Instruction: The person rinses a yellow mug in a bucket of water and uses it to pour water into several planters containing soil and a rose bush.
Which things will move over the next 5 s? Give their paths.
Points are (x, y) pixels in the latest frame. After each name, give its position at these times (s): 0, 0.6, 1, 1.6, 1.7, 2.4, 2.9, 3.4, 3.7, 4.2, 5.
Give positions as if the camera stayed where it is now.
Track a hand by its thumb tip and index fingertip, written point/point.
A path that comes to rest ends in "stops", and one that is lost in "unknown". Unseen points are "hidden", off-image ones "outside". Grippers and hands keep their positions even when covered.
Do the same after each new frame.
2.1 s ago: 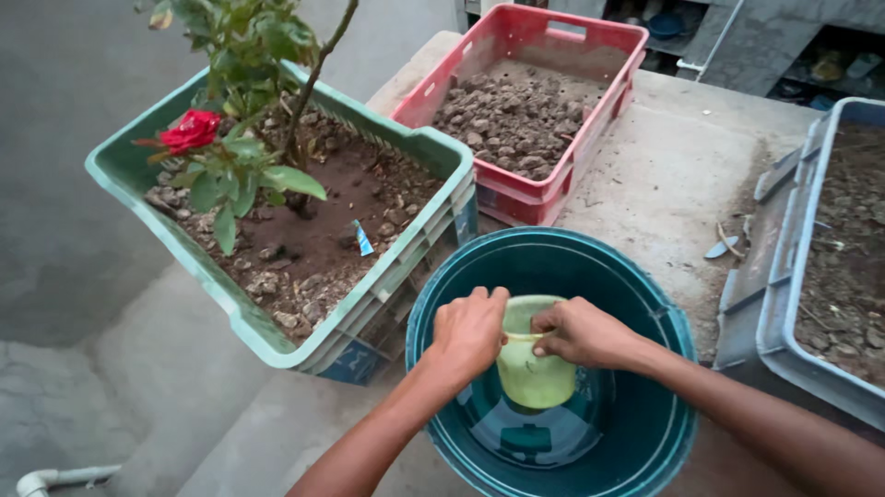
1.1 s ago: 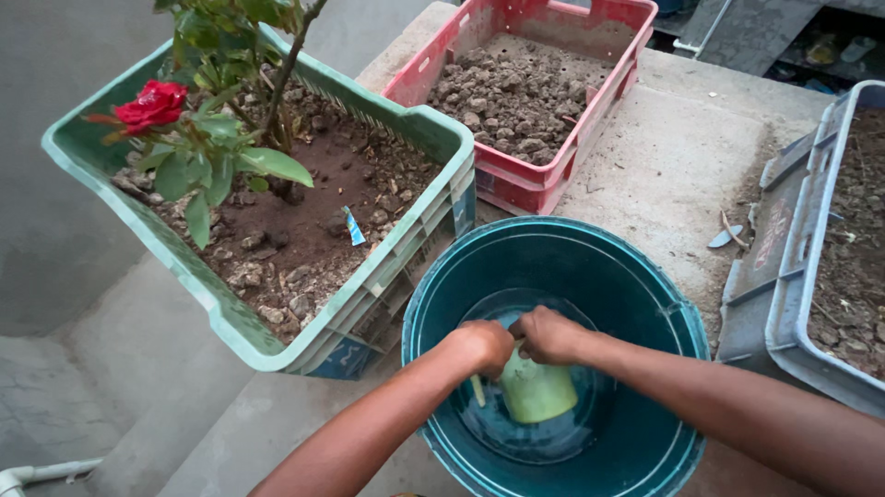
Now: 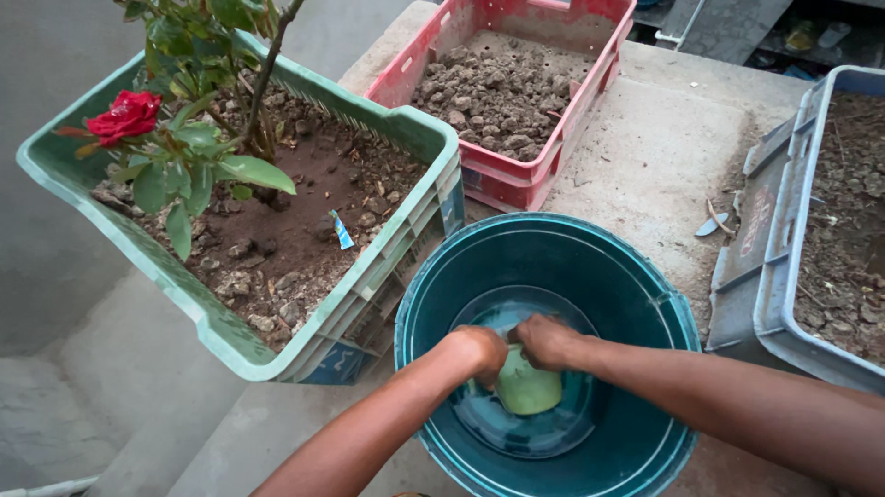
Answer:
yellow plastic mug: (528, 378) (525, 358) (529, 348) (624, 298) (696, 288) outside outside outside outside outside outside
left hand: (489, 392)/(487, 366) (492, 379)/(488, 360) (499, 335)/(501, 331) (608, 322)/(595, 310) (679, 328)/(686, 287) outside outside outside outside outside outside
right hand: (528, 357)/(511, 342) (523, 351)/(515, 345) (539, 338)/(526, 328) (667, 319)/(645, 296) (755, 314)/(731, 287) outside outside outside outside outside outside

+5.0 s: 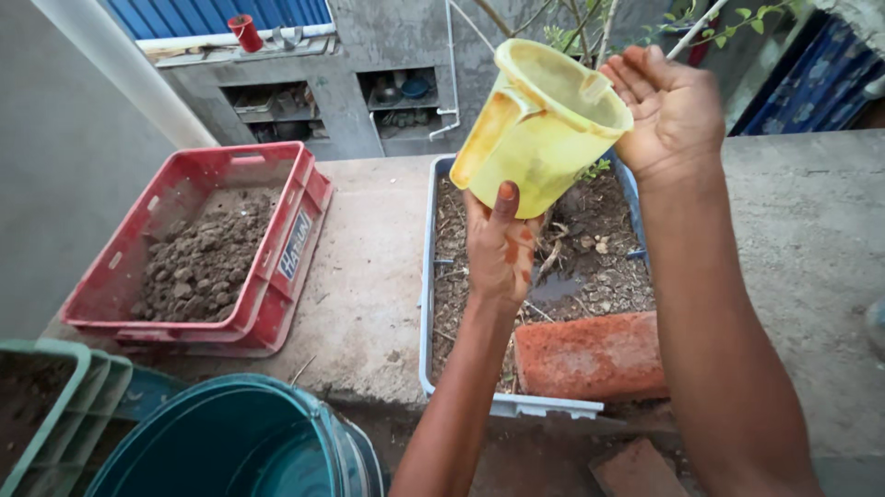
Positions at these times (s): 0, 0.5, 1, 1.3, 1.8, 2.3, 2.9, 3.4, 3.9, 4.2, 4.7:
yellow plastic mug: (541, 130) (549, 111) (552, 100) stops
left hand: (506, 184)/(485, 150) (530, 176)/(460, 132) (539, 168)/(455, 125) (543, 165)/(456, 122) (537, 169)/(454, 128) (539, 166)/(455, 127) stops
right hand: (659, 51)/(636, 54) (659, 44)/(630, 56) (644, 48)/(588, 61) (643, 46)/(587, 55) (638, 44)/(582, 57) (638, 49)/(594, 57) (639, 45)/(604, 49) (636, 48)/(594, 49) (638, 45)/(595, 45) (635, 47)/(597, 46) (631, 48)/(603, 44)

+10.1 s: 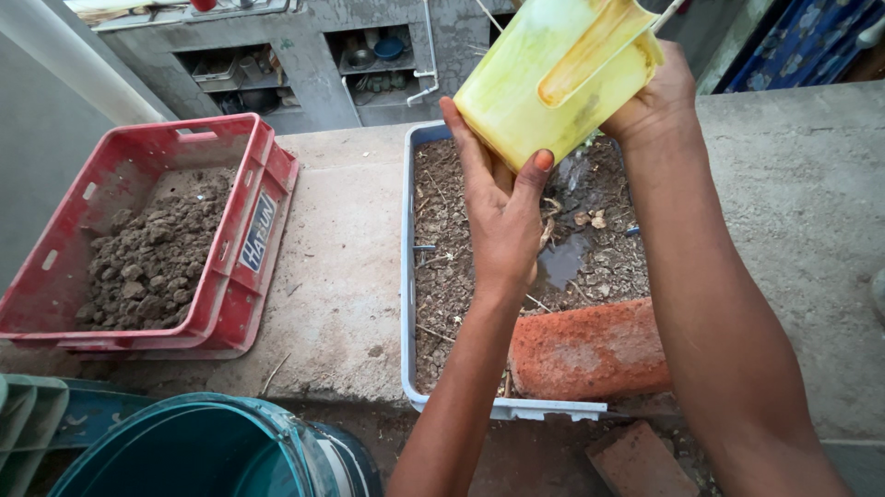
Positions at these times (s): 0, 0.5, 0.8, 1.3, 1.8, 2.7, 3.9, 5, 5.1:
right hand: (633, 10)/outside (628, 14)/outside (633, 17)/(594, 1) (642, 21)/(602, 1) (643, 22)/(607, 2) (640, 18)/(600, 1) (648, 19)/(599, 1) (642, 20)/(588, 6) (641, 26)/(590, 7)

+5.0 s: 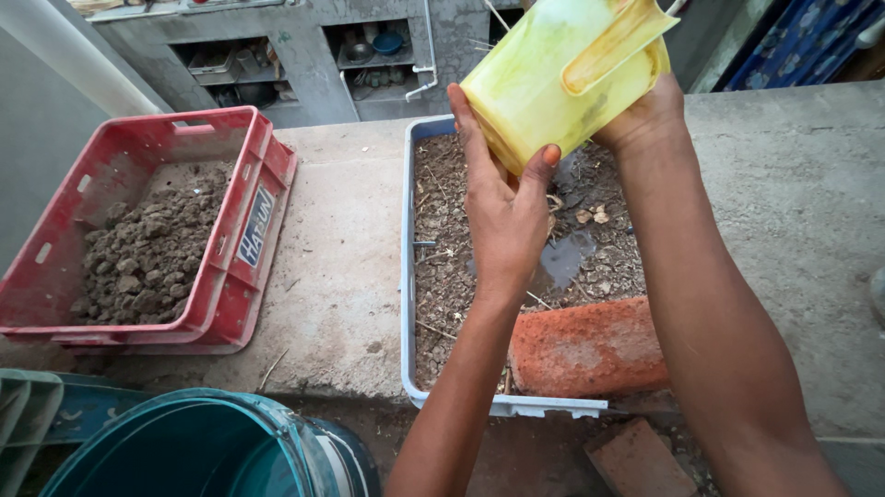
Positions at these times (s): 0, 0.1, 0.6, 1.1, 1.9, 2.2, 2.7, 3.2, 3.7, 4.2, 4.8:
right hand: (642, 11)/outside (641, 16)/outside (641, 18)/outside (643, 17)/outside (646, 15)/outside (648, 8)/outside (646, 7)/outside (645, 13)/(576, 3) (645, 12)/(575, 4) stops

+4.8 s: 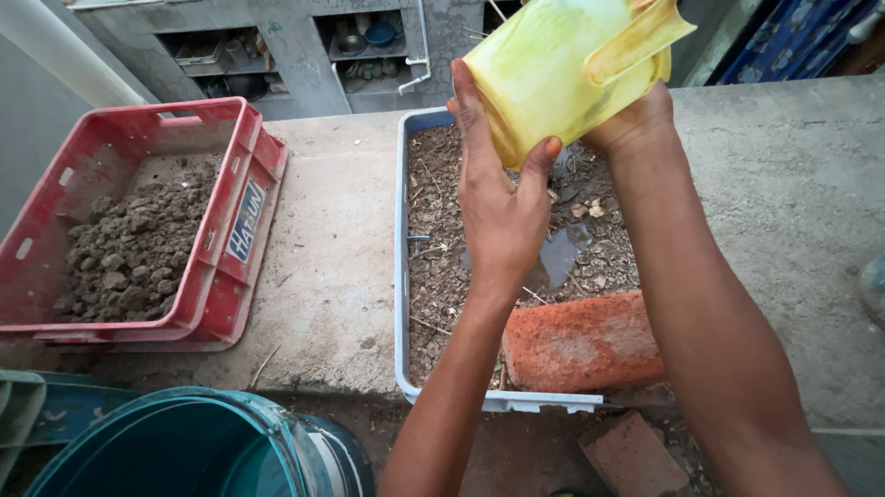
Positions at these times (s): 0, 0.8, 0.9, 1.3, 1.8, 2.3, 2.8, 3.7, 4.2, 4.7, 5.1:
left hand: (552, 138)/(452, 72) (554, 139)/(455, 68) (556, 139)/(454, 69) (558, 138)/(456, 69) (558, 134)/(455, 61) (558, 135)/(456, 60) (552, 136)/(458, 60) (556, 134)/(468, 53) (557, 135)/(474, 49) (564, 137)/(489, 46) (573, 139)/(514, 46)
right hand: (639, 8)/outside (643, 14)/(562, 1) (641, 10)/outside (644, 10)/outside (642, 10)/outside (634, 9)/(558, 1) (623, 9)/(552, 1) (638, 11)/(556, 2) (624, 12)/(552, 5) (617, 17)/(548, 9) (612, 3)/(527, 25)

